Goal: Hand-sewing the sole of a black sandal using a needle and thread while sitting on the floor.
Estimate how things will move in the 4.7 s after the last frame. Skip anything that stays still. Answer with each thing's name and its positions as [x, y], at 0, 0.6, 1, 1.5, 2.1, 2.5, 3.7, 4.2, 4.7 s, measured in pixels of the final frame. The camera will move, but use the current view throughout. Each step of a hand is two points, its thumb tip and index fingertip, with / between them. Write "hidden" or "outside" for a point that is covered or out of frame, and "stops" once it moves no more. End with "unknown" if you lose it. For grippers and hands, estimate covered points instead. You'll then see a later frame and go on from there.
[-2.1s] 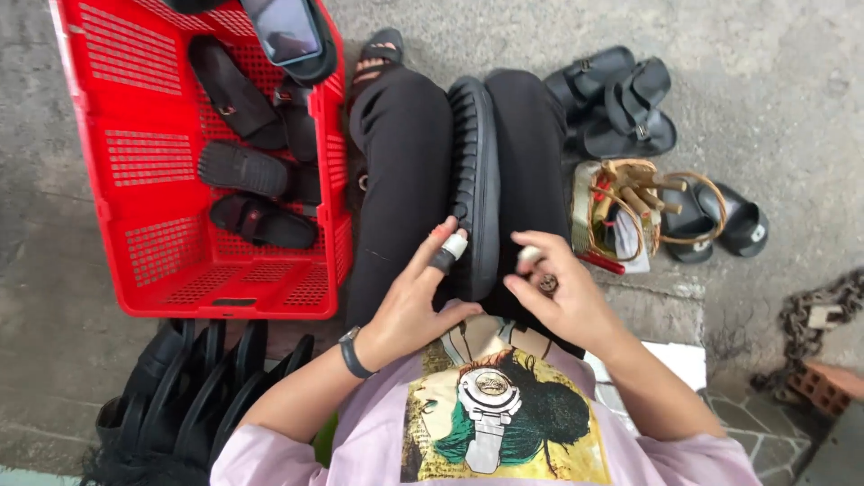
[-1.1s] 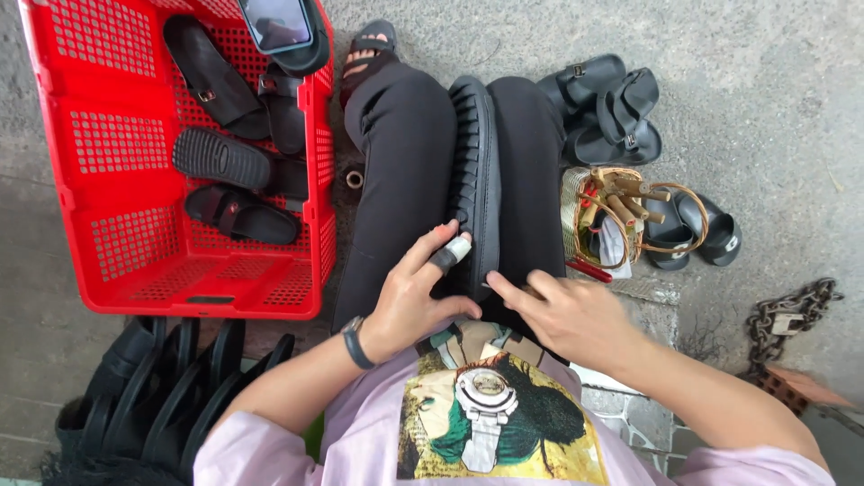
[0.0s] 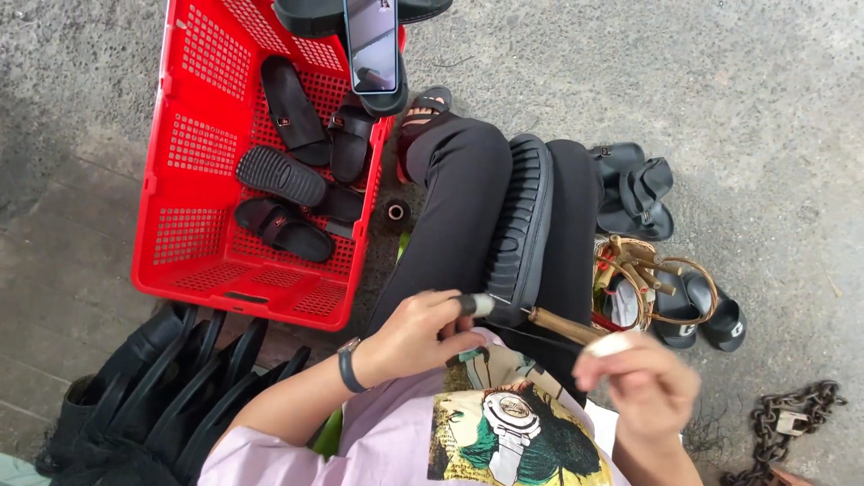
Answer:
wooden-handled sewing awl: [556, 323] [584, 346] [552, 338] [559, 339] [517, 302] [515, 310] [531, 333] [774, 272] hidden
black sewing thread: hidden hidden [468, 323] [463, 306] [492, 301] [481, 293] [453, 297] [534, 292] [536, 297]
left hand: [476, 340]/[473, 323] [509, 373]/[476, 366] [454, 327]/[450, 312] [430, 312]/[422, 293] [483, 343]/[489, 331] [479, 304]/[481, 280] [430, 292]/[424, 290] [336, 290]/[363, 277] [372, 293]/[355, 239]
right hand: [631, 373]/[607, 366] [511, 363]/[493, 318] [570, 347]/[567, 332] [634, 337]/[631, 332] [514, 296]/[505, 299] [521, 316]/[523, 301] [528, 320]/[528, 307] [750, 255]/[755, 244] [675, 279]/[676, 252]

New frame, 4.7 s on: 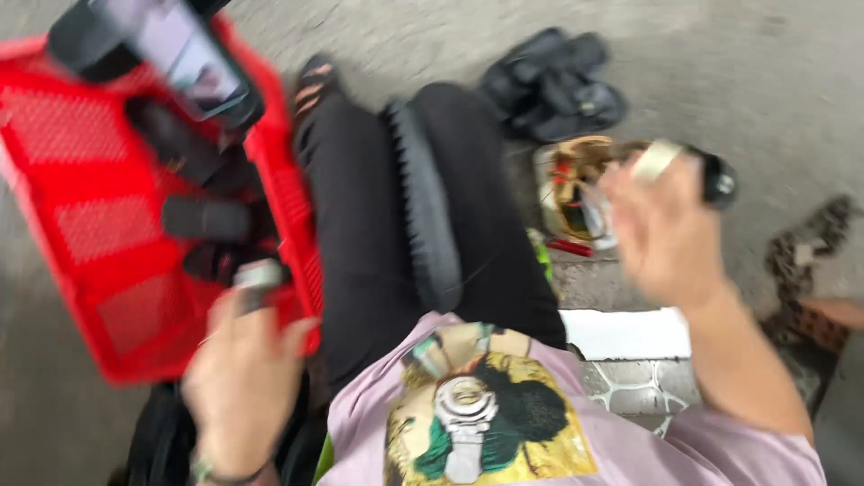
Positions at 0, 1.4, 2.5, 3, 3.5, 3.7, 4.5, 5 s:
black sewing thread: [479, 267] [497, 239] [442, 288] [481, 275] [330, 303] stops
left hand: [304, 327]/[256, 283] [435, 298]/[413, 294] [428, 302]/[426, 277] [395, 287]/[390, 281] [441, 305]/[418, 255] [442, 306]/[419, 257] [446, 307]/[420, 269] [446, 308]/[421, 268]
right hand: [618, 201]/[607, 173] [472, 301]/[458, 279] [471, 300]/[463, 282] [559, 286]/[517, 268] [489, 296]/[453, 280] [492, 301]/[456, 280] [494, 303]/[461, 282] [484, 300]/[458, 277]

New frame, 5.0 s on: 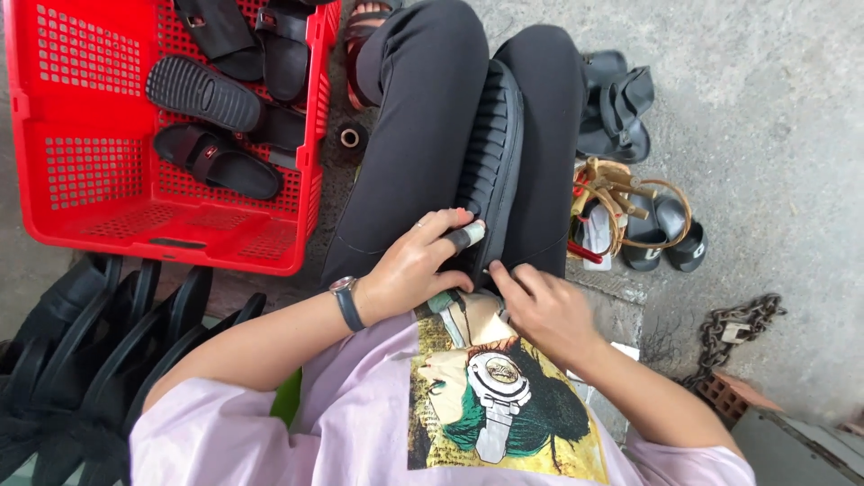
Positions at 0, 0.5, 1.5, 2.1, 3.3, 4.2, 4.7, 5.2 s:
black sandal with ribbed sole: [491, 170] [485, 174] [498, 185] [497, 188] [506, 195] [489, 174] stops
wooden-handled sewing awl: [510, 279] [485, 279] [553, 294] [547, 336] [523, 327] [508, 284] [499, 277] [506, 277]
black sewing thread: [354, 246] [354, 246] [511, 285] [505, 315] [494, 283] [368, 256] [456, 264] [470, 267]
left hand: [479, 288]/[467, 242] [467, 297]/[462, 244] [501, 297]/[480, 285] [504, 335]/[487, 325] [479, 237]/[485, 248] [475, 293]/[478, 220] [471, 284]/[443, 278] [460, 282]/[458, 255]
right hand: [511, 292]/[493, 262] [486, 286]/[474, 262] [585, 311]/[568, 309] [521, 337]/[517, 342] [515, 318]/[497, 309] [524, 293]/[491, 267] [498, 288]/[497, 269] [519, 295]/[495, 269]

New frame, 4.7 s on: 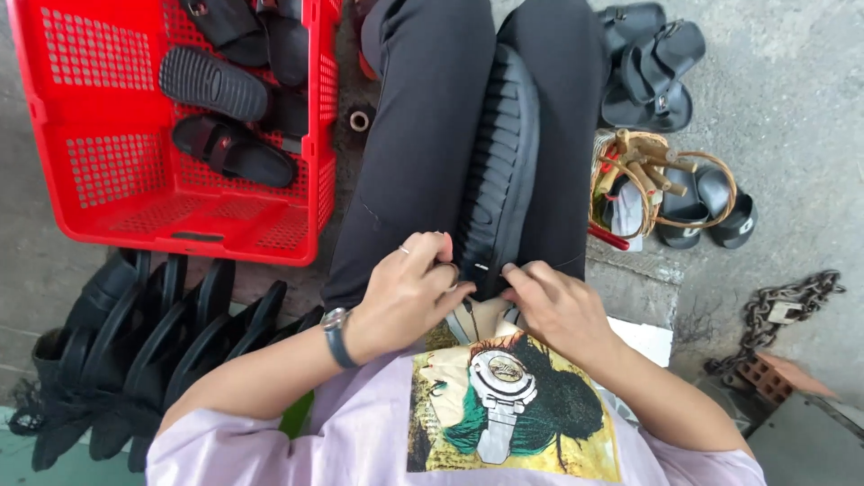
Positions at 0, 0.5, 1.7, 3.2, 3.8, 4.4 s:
black sandal with ribbed sole: [498, 167] [498, 164] [498, 164] [502, 168] [502, 164] [492, 184]
wooden-handled sewing awl: [510, 274] [517, 275] [543, 316] [506, 273] [514, 275] [581, 290]
black sewing thread: [462, 263] [479, 264] [505, 287] [383, 201] [373, 252] [381, 257]
left hand: [478, 284]/[448, 278] [468, 280]/[466, 251] [469, 260]/[462, 291] [487, 299]/[494, 212] [483, 306]/[483, 290] [494, 302]/[498, 286]
right hand: [509, 285]/[508, 266] [532, 294]/[505, 266] [531, 311]/[517, 302] [510, 282]/[500, 260] [506, 285]/[507, 258] [584, 309]/[549, 273]

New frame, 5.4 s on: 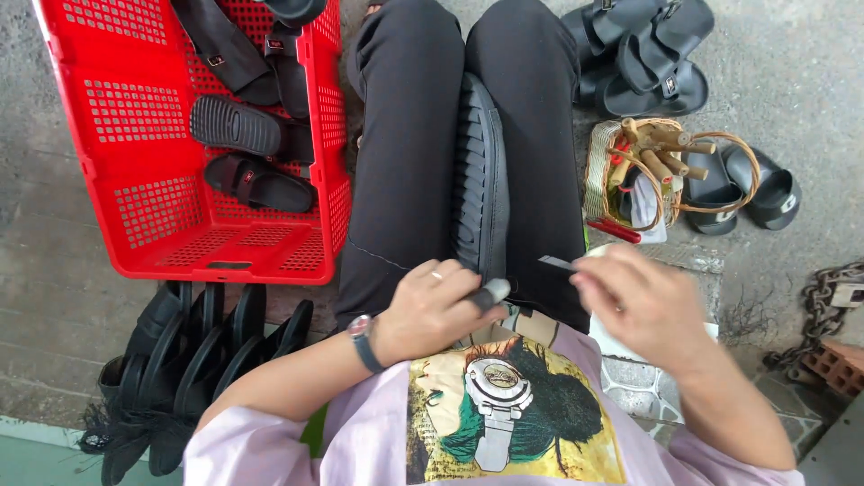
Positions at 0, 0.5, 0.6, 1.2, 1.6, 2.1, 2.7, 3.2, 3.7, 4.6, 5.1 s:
wooden-handled sewing awl: [567, 266] [512, 292] [516, 297] [539, 330] [524, 287] [513, 283] [508, 284] [552, 297] [542, 291] [523, 281] [491, 278]
black sewing thread: [381, 257] [382, 251] [519, 261] [501, 300] [420, 242] [360, 227] [479, 277] [371, 259] [528, 267] [526, 215] [521, 228]
left hand: [505, 309]/[475, 306] [489, 320]/[464, 318] [481, 321]/[465, 312] [464, 276]/[465, 314] [400, 184]/[375, 170] [475, 301]/[468, 216] [459, 288]/[469, 273] [481, 302]/[484, 290] [472, 301]/[436, 290] [429, 205]/[423, 170] [478, 302]/[469, 212]
right hand: [584, 276]/[579, 265] [531, 299]/[521, 298] [624, 260]/[627, 263] [527, 322]/[515, 323] [535, 297]/[501, 275] [523, 295]/[495, 271] [496, 291]/[500, 267] [559, 321]/[529, 299] [668, 245]/[689, 247] [529, 295]/[495, 267] [504, 286]/[481, 268]

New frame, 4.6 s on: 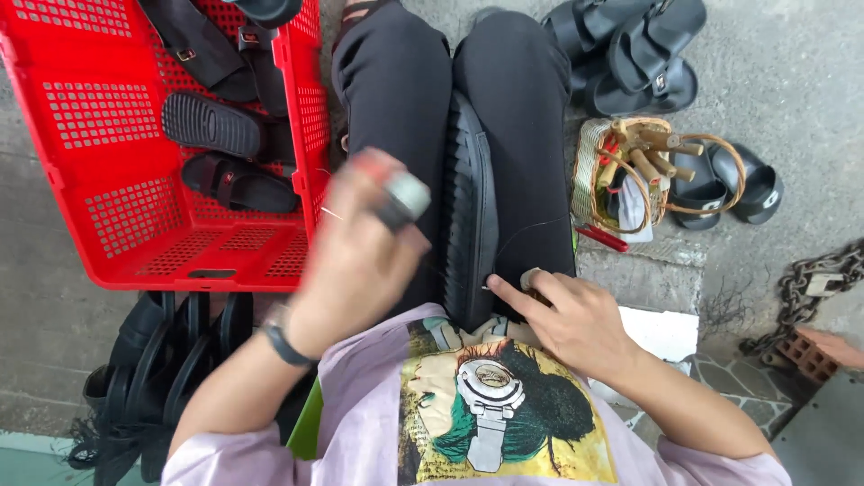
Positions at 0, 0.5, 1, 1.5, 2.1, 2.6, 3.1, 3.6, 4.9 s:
wooden-handled sewing awl: [520, 293] [488, 288] [493, 286] [524, 309] [529, 302] [524, 319] [515, 287] [495, 282] hidden
black sewing thread: [524, 232] [518, 241] [523, 233] [370, 278] [522, 256] [533, 210] [525, 239] [449, 274] [531, 307]
left hand: [424, 222]/[419, 188] [475, 314]/[466, 226] [452, 287]/[453, 263] [496, 315]/[474, 317] [476, 319]/[441, 298] [450, 171]/[454, 231] [472, 301]/[450, 254] [467, 320]/[432, 310] [481, 327]/[456, 327]
right hand: [526, 306]/[492, 279] [501, 297]/[478, 278] [493, 298]/[490, 273] [543, 316]/[516, 301] [520, 314]/[512, 262] [511, 307]/[495, 304] [533, 299]/[493, 272] [496, 291]/[493, 270] [702, 242]/[698, 242]

